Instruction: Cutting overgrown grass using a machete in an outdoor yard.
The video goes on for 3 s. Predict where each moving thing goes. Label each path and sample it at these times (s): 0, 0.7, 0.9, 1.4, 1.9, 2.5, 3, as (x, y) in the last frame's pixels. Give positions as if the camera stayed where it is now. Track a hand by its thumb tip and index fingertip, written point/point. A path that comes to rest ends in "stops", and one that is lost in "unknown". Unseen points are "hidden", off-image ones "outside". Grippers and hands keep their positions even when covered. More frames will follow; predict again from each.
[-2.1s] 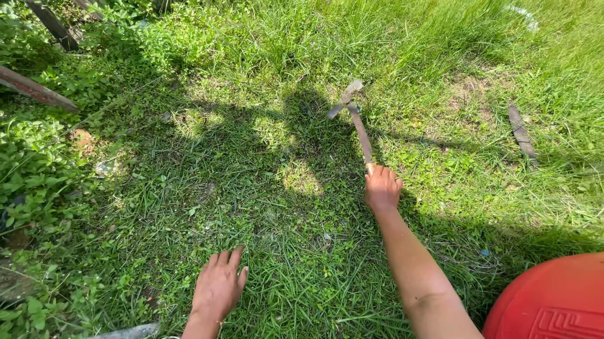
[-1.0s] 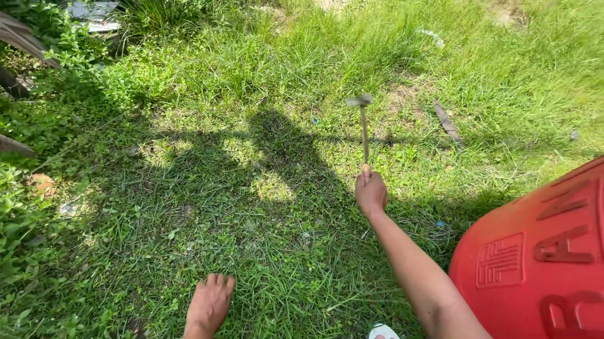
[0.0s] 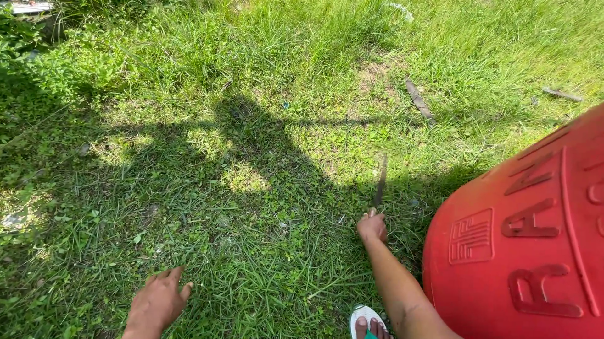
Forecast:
machete with wooden handle: (380, 188) (364, 206) (361, 201) (374, 207) (386, 210) (379, 202) (400, 171)
left hand: (191, 285)/(180, 267) (222, 271)/(217, 242) (241, 301)/(234, 259) (229, 307)/(222, 270) (213, 319)/(201, 281) (218, 325)/(205, 283) (219, 321)/(205, 282)
right hand: (367, 217)/(370, 221) (358, 241)/(363, 244) (352, 238)/(354, 244) (364, 244)/(367, 252) (373, 241)/(372, 250) (370, 234)/(367, 238) (377, 215)/(383, 216)

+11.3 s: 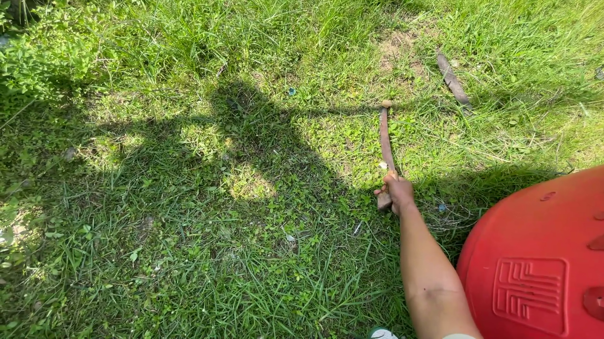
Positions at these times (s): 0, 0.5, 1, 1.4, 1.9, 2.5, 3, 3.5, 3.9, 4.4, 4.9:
machete with wooden handle: (386, 148) (428, 118) (339, 174) (332, 172) (208, 254) (213, 273) (279, 252) (271, 271) (192, 334) (200, 293) (239, 292)
dry brown leaf: (386, 104) (580, 63) hidden hidden hidden hidden hidden hidden hidden hidden hidden
right hand: (383, 180)/(384, 182) (410, 157)/(412, 157) (325, 206)/(325, 207) (323, 213)/(324, 211) (229, 292)/(226, 291) (234, 314)/(237, 311) (267, 301)/(266, 299) (259, 326)/(259, 327) outside outside outside

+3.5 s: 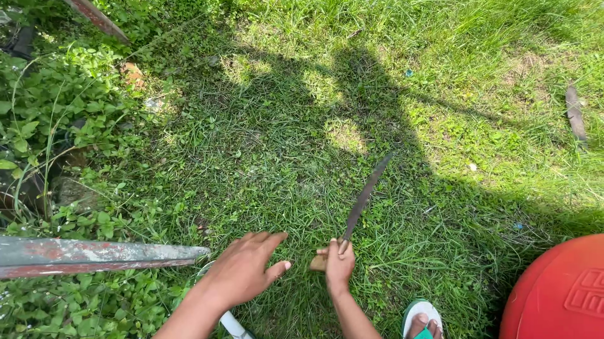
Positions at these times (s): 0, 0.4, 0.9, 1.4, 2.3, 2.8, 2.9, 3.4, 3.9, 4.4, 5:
machete with wooden handle: (361, 203) (276, 225) (301, 193) (322, 211) (329, 225) (329, 235) (329, 227) (292, 212) (278, 208) (281, 207) (268, 198)
left hand: (290, 266)/(289, 233) (291, 265)/(288, 232) (295, 265)/(291, 230) (297, 263)/(294, 232) (298, 265)/(296, 231) (297, 268)/(296, 234) (296, 267)/(295, 235) (308, 296)/(325, 290) unknown
right hand: (334, 241)/(333, 242) (288, 281)/(286, 281) (312, 247)/(319, 243) (318, 263)/(323, 261) (311, 271)/(313, 272) (311, 273)/(312, 275) (307, 271)/(310, 271) (294, 266)/(296, 263) (288, 253)/(289, 251) (288, 257)/(291, 252) (273, 246)/(280, 238)

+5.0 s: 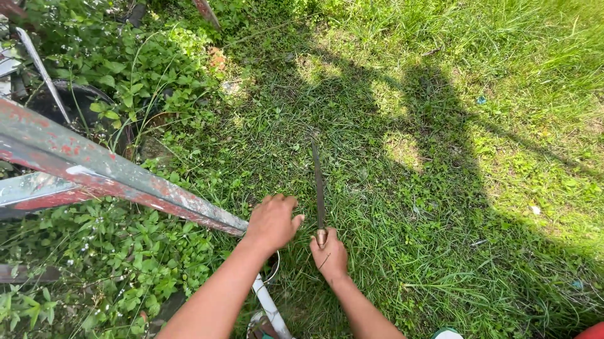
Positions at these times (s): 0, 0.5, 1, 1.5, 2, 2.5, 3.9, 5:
machete with wooden handle: (319, 193) (388, 200) (335, 176) (286, 185) (347, 180) (358, 178) (339, 174) (362, 138)
left hand: (303, 219)/(296, 207) (294, 232)/(286, 219) (308, 234)/(295, 227) (309, 235)/(298, 225) (308, 235)/(297, 230) (307, 238)/(297, 233) (313, 242)/(302, 238) (317, 238)/(308, 231)
right hand: (314, 239)/(321, 234) (366, 238)/(374, 240) (350, 223)/(355, 216) (324, 219)/(329, 205) (349, 222)/(354, 222) (357, 215)/(361, 218) (328, 208)/(324, 218) (332, 188)/(330, 188)

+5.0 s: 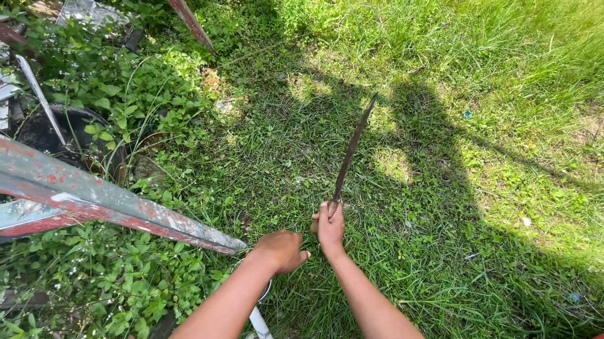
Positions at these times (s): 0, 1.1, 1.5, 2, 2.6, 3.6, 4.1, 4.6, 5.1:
machete with wooden handle: (350, 153) (333, 174) (323, 190) (309, 182) (328, 165) (422, 172) (367, 136) (441, 137) (475, 158)
left hand: (306, 256)/(298, 249) (306, 256)/(297, 251) (305, 258)/(295, 253) (305, 258)/(296, 252) (306, 258)/(298, 251) (310, 256)/(302, 244) (320, 255)/(310, 242) (314, 265)/(306, 248) (309, 290)/(297, 268)
right hand: (322, 204)/(321, 204) (323, 215)/(321, 221) (323, 227)/(326, 232) (339, 227)/(342, 218) (347, 219)/(351, 214) (409, 205)/(411, 214) (388, 186)/(394, 171) (426, 177)/(430, 188) (458, 185)/(467, 193)

